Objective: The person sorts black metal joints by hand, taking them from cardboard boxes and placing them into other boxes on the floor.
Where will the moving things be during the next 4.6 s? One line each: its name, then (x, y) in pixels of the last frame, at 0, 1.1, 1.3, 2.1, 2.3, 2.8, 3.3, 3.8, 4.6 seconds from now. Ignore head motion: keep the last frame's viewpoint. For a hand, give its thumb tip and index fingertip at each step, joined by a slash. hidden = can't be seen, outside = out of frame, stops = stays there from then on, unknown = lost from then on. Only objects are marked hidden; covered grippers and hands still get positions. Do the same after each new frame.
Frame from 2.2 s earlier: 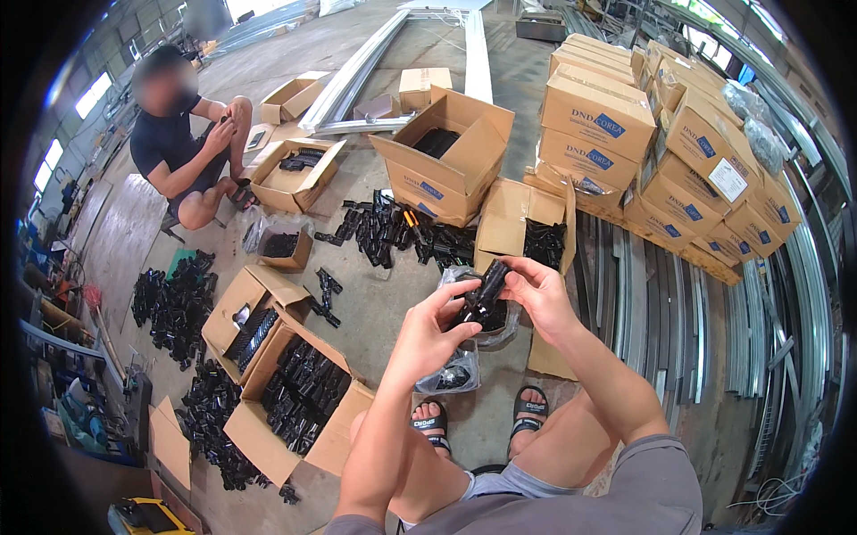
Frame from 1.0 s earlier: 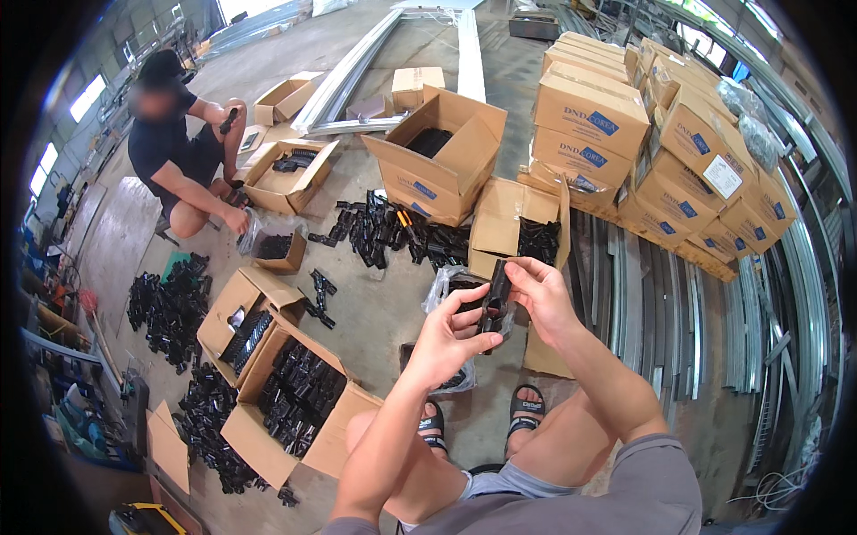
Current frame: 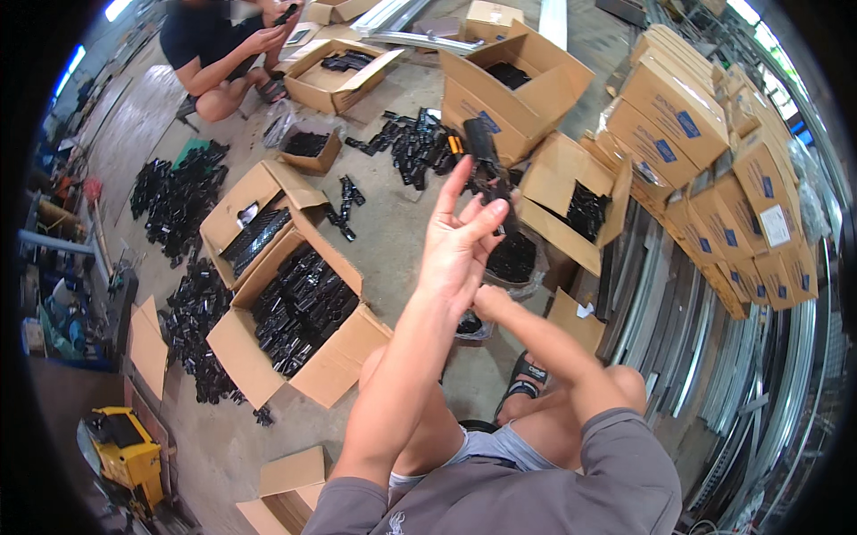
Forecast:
black metal pipe joint: (489, 171) (529, 176) (511, 185) (573, 252) (574, 256) (571, 254) (578, 259) (573, 256) (564, 250)
left hand: (500, 210)/(466, 161) (541, 215)/(514, 167) (518, 219)/(493, 174) (574, 293)/(560, 232) (574, 296)/(559, 235) (571, 293)/(555, 234) (571, 305)/(564, 241) (566, 302)/(556, 236) (556, 298)/(545, 232)
right hand: (476, 305)/(475, 305) (474, 305)/(474, 301) (493, 261)/(496, 262) (595, 250)/(597, 239) (598, 249)/(598, 239) (595, 250)/(597, 240) (600, 246)/(595, 257) (596, 258)/(601, 253) (591, 250)/(589, 255)

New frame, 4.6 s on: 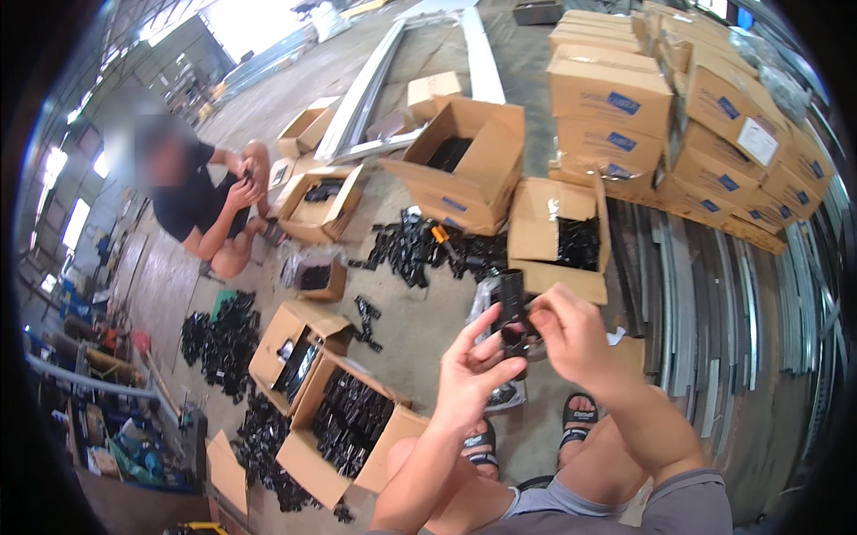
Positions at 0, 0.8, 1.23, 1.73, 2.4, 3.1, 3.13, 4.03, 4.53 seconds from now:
black metal pipe joint: (513, 318) (453, 327) (314, 433) hidden hidden hidden hidden hidden hidden
black metal pipe joint: hidden hidden hidden hidden hidden hidden hidden (409, 287) (420, 325)
bunch of black metal joint halves: hidden hidden hidden hidden hidden (413, 271) (413, 271) (408, 271) (422, 307)
left hand: (522, 364)/(496, 307) (439, 379)/(436, 297) (327, 436)/(302, 411) (334, 459)/(325, 439) (338, 430)/(327, 428) (411, 285)/(387, 286) (415, 282)/(388, 281) (425, 296)/(402, 279) (442, 332)/(416, 321)
right hand: (533, 311)/(539, 312) (550, 320)/(547, 316) (616, 358)/(605, 361) (577, 362)/(570, 362) (570, 377)/(564, 371) (562, 365)/(555, 353) (562, 364)/(554, 352) (557, 367)/(548, 349) (557, 385)/(543, 363)

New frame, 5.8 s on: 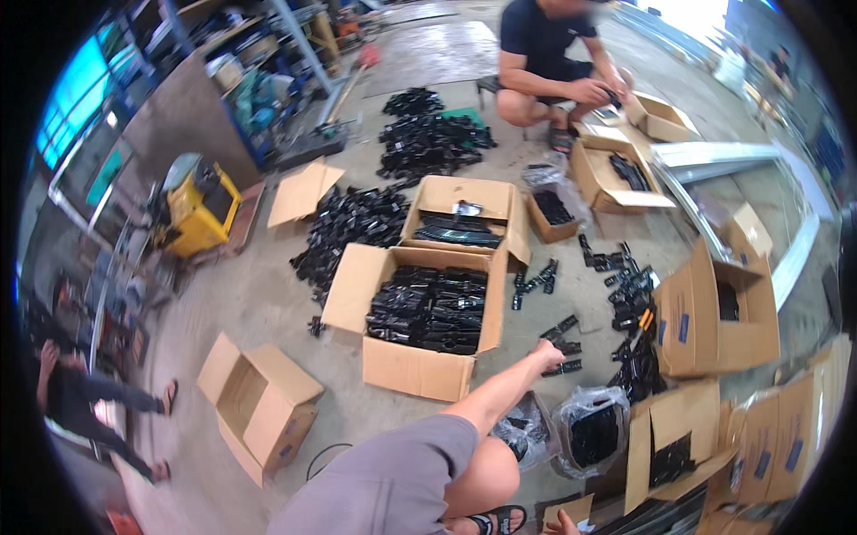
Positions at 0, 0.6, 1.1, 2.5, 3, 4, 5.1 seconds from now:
black metal pipe joint: (554, 356) (561, 357) (660, 419) (655, 466) (640, 476) (635, 484) (627, 490)
left hand: (581, 361)/(572, 356) (554, 357)/(551, 353) (633, 426)/(647, 411) (635, 473)/(641, 457) (606, 498)/(637, 470) (596, 500)/(641, 470) (588, 508)/(613, 481)
right hand: (551, 531)/(571, 508) (549, 524)/(565, 504) (618, 514)/(628, 493) (656, 469)/(657, 457) (647, 479)/(644, 470) (652, 481)/(649, 478) (663, 492)/(665, 480)

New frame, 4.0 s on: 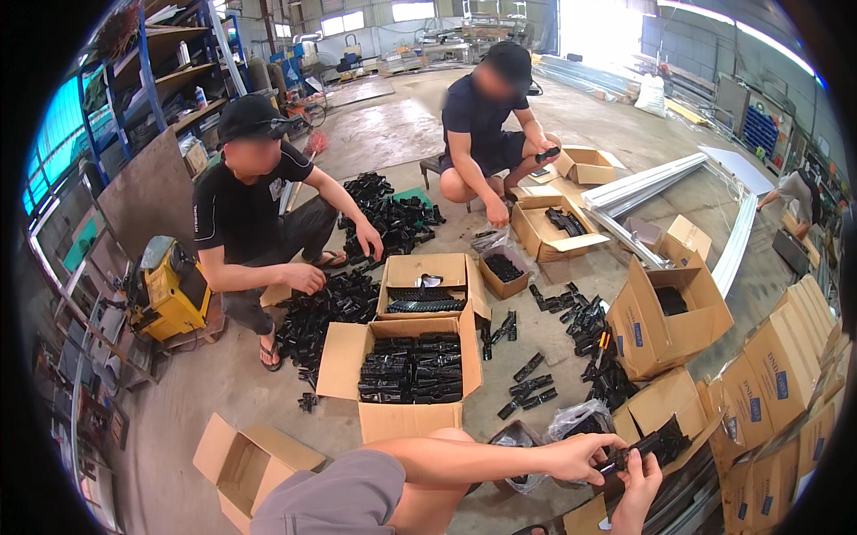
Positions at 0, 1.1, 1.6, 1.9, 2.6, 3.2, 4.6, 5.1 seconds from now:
black metal pipe joint: (625, 457) (621, 464) (630, 456) (632, 461) (629, 452) (658, 423) (634, 430) (609, 429)
left hand: (597, 482)/(626, 446) (593, 489)/(606, 463) (592, 485)/(605, 465) (594, 489)/(611, 472) (596, 474)/(609, 456) (617, 446)/(634, 418) (603, 432)/(613, 414) (583, 437)/(594, 423)
right hand: (640, 449)/(635, 448) (653, 453)/(651, 445) (655, 447)/(656, 433) (664, 449)/(668, 432) (662, 440)/(666, 429) (570, 434)/(578, 429) (589, 443)/(594, 438) (629, 430)/(634, 425)

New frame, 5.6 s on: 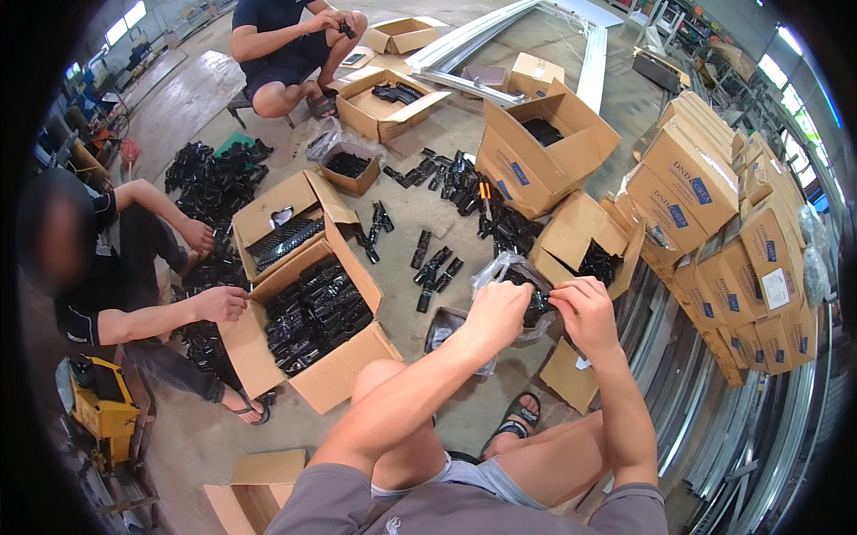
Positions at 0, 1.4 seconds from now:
left hand: (515, 316)/(522, 293) (536, 333)/(551, 282)
right hand: (555, 300)/(557, 296) (577, 278)/(568, 268)

